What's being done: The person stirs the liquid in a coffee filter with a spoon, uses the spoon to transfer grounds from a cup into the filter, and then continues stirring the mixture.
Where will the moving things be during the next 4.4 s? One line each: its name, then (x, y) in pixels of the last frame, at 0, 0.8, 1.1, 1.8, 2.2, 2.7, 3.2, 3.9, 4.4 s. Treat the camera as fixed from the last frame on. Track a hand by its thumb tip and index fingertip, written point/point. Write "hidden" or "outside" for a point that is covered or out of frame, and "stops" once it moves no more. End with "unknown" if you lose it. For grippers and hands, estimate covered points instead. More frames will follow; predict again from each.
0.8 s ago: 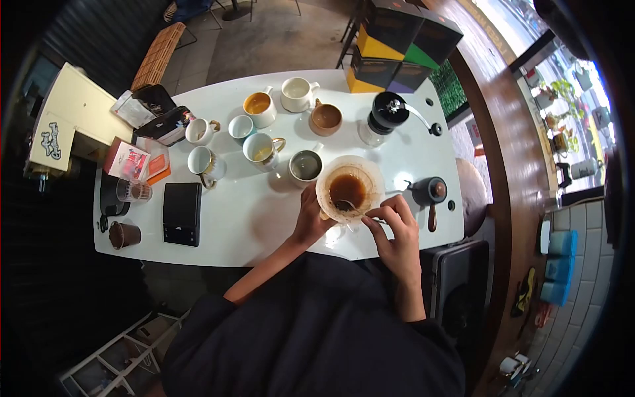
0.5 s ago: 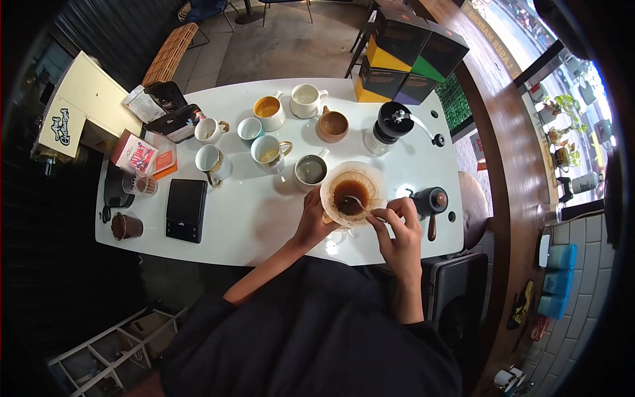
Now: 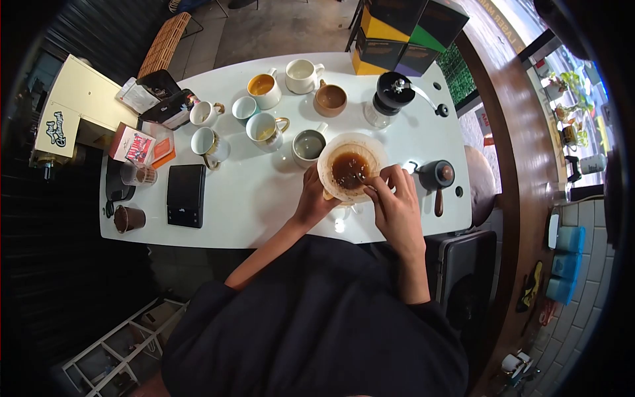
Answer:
right hand: (365, 191)/(370, 183) (362, 200)/(367, 194) (374, 198)/(378, 193) (374, 183)/(378, 178) (364, 192)/(369, 187) (377, 192)/(380, 196) (382, 199)/(381, 206) (382, 200)/(380, 203) (385, 197)/(383, 200)

